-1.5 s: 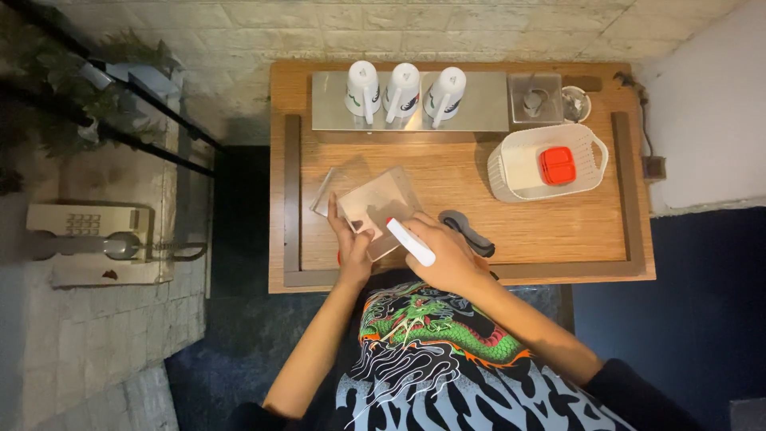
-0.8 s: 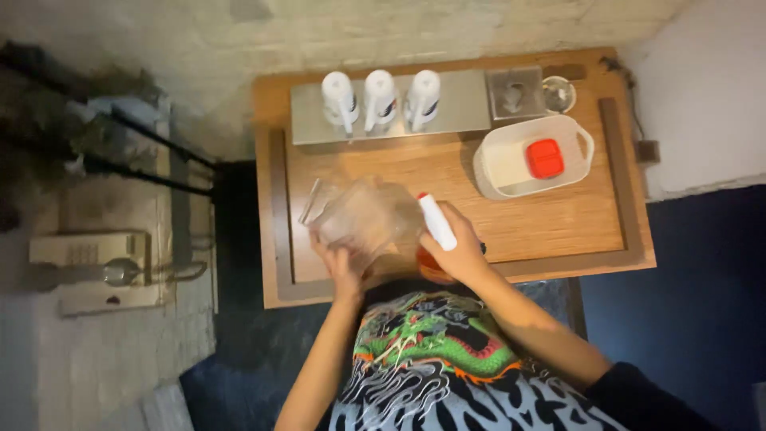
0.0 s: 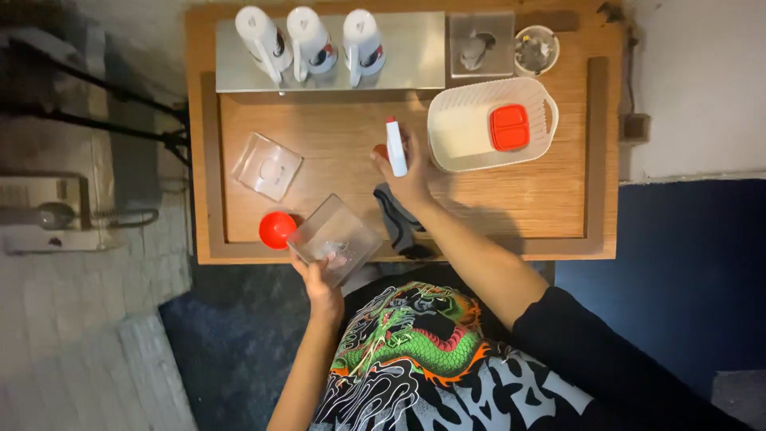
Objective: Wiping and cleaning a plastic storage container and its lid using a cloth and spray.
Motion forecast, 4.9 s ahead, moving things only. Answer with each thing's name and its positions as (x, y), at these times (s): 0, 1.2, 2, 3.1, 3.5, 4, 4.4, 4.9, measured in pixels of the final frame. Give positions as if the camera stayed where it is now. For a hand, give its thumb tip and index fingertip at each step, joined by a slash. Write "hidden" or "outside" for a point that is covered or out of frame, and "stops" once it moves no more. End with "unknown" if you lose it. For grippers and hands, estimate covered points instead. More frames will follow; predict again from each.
clear plastic container: (334, 239) (324, 232) (316, 241) (314, 262) (325, 258) (326, 259) (328, 242) (323, 234)
grey cloth with black edge: (401, 221) (374, 237) (296, 260) (302, 263) (328, 259) (311, 273) (318, 267) (366, 282)
left hand: (323, 260)/(296, 239) (317, 258)/(277, 239) (303, 270)/(277, 223) (293, 285)/(281, 228) (314, 278)/(298, 239) (323, 276)/(301, 246) (333, 270)/(301, 240) (302, 249)/(263, 228)
right hand: (373, 154)/(390, 136) (378, 247)/(376, 215) (309, 274)/(294, 255) (311, 293)/(302, 264) (333, 287)/(329, 256) (339, 310)/(334, 288) (338, 277)/(331, 265) (378, 289)/(357, 257)

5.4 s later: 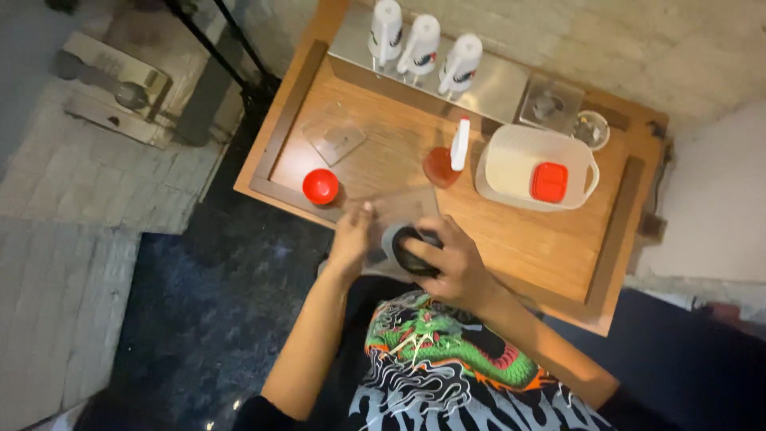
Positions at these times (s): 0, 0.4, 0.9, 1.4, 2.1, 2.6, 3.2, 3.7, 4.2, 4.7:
clear plastic container: (395, 221) (346, 197) (331, 166) (329, 136) (361, 150) (310, 214) (307, 299) (249, 255) (229, 218) (242, 207)
grey cloth with black edge: (408, 248) (360, 205) (322, 165) (349, 143) (446, 164) (453, 217) (363, 206) (354, 194) (375, 191) (380, 197)
left hand: (365, 203)/(376, 212) (318, 173)/(335, 173) (334, 152)/(351, 142) (355, 146)/(374, 137) (397, 115)/(413, 132) (325, 183)/(333, 173) (294, 311)/(299, 294) (234, 272)/(244, 258) (203, 224)/(222, 208) (209, 214)/(220, 202)
right hand: (417, 265)/(410, 238) (375, 219)/(360, 184) (328, 180)/(322, 149) (358, 169)/(351, 133) (443, 169)/(447, 153) (452, 206)/(443, 200) (372, 212)/(351, 204) (365, 205)/(347, 192) (369, 205)/(369, 188) (378, 209)/(374, 192)

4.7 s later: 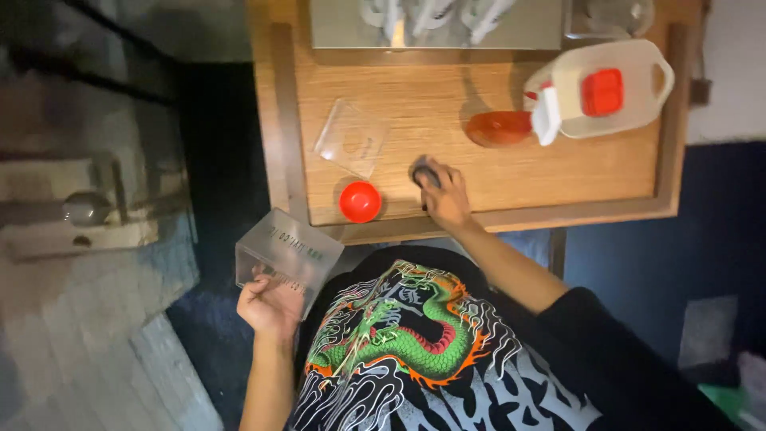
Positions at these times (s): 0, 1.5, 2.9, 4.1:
clear plastic container: (288, 257) (511, 224) (442, 186) (498, 222)
grey cloth with black edge: (425, 177) (588, 196) (530, 211) (527, 240)
left hand: (258, 283)/(260, 262) (468, 224)/(452, 203) (428, 150)/(428, 133) (483, 230)/(442, 215)
right hand: (426, 191)/(417, 174) (577, 230)/(574, 174) (534, 203)/(534, 184) (536, 242)/(520, 210)

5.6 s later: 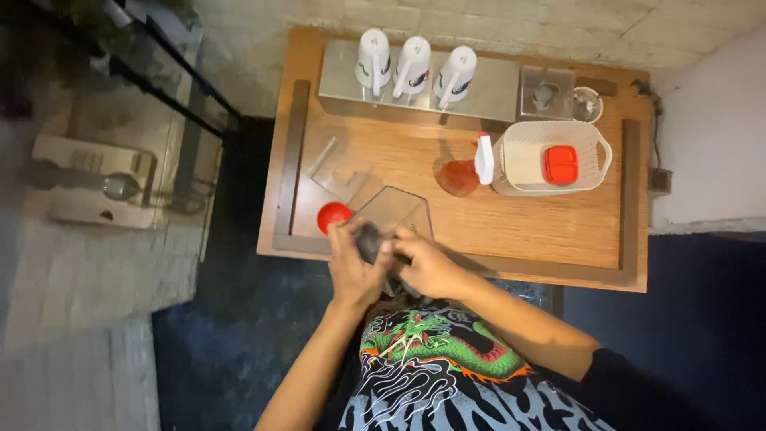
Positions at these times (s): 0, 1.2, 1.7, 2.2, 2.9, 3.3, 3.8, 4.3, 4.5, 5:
clear plastic container: (394, 225) (405, 189) (384, 191) (437, 231) (491, 285) (468, 287) (425, 253) (462, 261) (472, 247) (507, 276)
grey cloth with black edge: (373, 244) (399, 216) (479, 223) (459, 231) (520, 253) (487, 246) (449, 210) (481, 241) (487, 280) (545, 311)
left hand: (395, 246)/(359, 222) (399, 196)/(391, 168) (348, 181)/(357, 154) (401, 205)/(385, 191) (474, 267)/(481, 252) (434, 265)/(465, 249) (395, 226)/(416, 221) (428, 228)/(457, 222) (440, 229)/(474, 225) (508, 317)/(501, 308)
right hand: (388, 264)/(377, 251) (399, 240)/(402, 224) (495, 216)/(500, 192) (486, 212)/(447, 203) (513, 270)/(515, 229) (482, 270)/(480, 236) (447, 229)/(443, 199) (478, 258)/(476, 241) (499, 306)/(483, 297) (546, 331)/(535, 307)

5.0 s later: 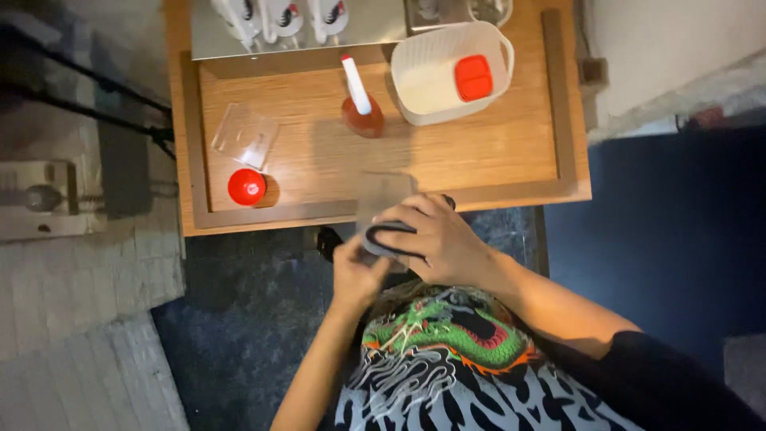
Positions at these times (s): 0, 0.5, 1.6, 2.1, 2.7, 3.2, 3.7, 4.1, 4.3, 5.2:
clear plastic container: (387, 215) (334, 259) (208, 172) (227, 174) (236, 164) (263, 175) (365, 207) (390, 233) (379, 230) (288, 170)
grey cloth with black edge: (389, 238) (320, 225) (283, 146) (240, 132) (200, 156) (313, 149) (393, 157) (397, 173) (381, 215) (316, 110)
left hand: (392, 255)/(386, 248) (359, 290)/(348, 289) (205, 216)/(218, 168) (224, 190)/(224, 177) (244, 203)/(237, 194) (252, 219)/(253, 210) (366, 221)/(364, 193) (407, 254)/(389, 258) (402, 256)/(386, 261) (245, 177)/(259, 186)
right hand: (394, 258)/(376, 236) (331, 237)/(317, 215) (281, 138)/(286, 138) (230, 142)/(243, 119) (197, 177)/(196, 147) (320, 125)/(312, 117) (390, 172)/(386, 155) (394, 186)/(387, 167) (382, 237)/(370, 210) (304, 123)/(314, 99)

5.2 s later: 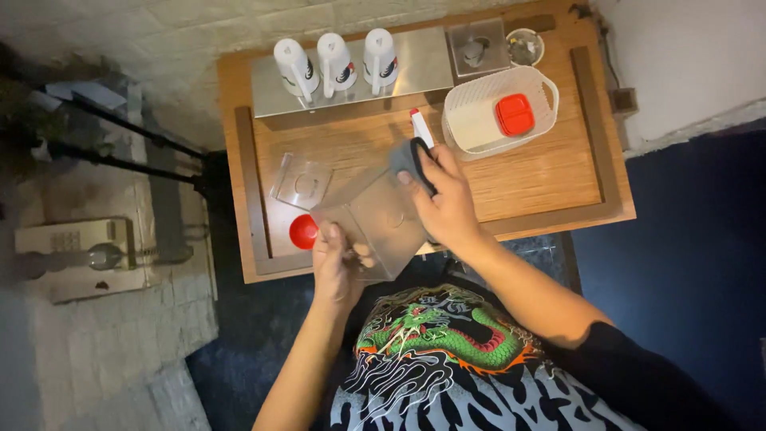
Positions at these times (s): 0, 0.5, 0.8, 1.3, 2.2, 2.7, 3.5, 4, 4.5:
clear plastic container: (376, 219) (365, 213) (376, 201) (420, 221) (460, 270) (490, 261) (419, 225) (318, 210) (288, 194)
grey cloth with black edge: (413, 164) (375, 208) (430, 178) (470, 207) (499, 251) (536, 224) (423, 270) (321, 255) (337, 197)
left hand: (337, 230)/(346, 236) (334, 211)/(342, 221) (334, 200)/(347, 205) (359, 217)/(385, 208) (425, 297)/(451, 262) (451, 285)/(478, 264) (389, 243)/(420, 225) (293, 226)/(326, 215) (279, 224)/(276, 197)
right hand: (402, 177)/(409, 153) (370, 229)/(375, 203) (421, 188)/(434, 163) (481, 191)/(459, 187) (488, 273)/(487, 245) (528, 245)/(535, 212) (440, 289)/(423, 281) (339, 269)/(320, 261) (333, 202)/(341, 181)

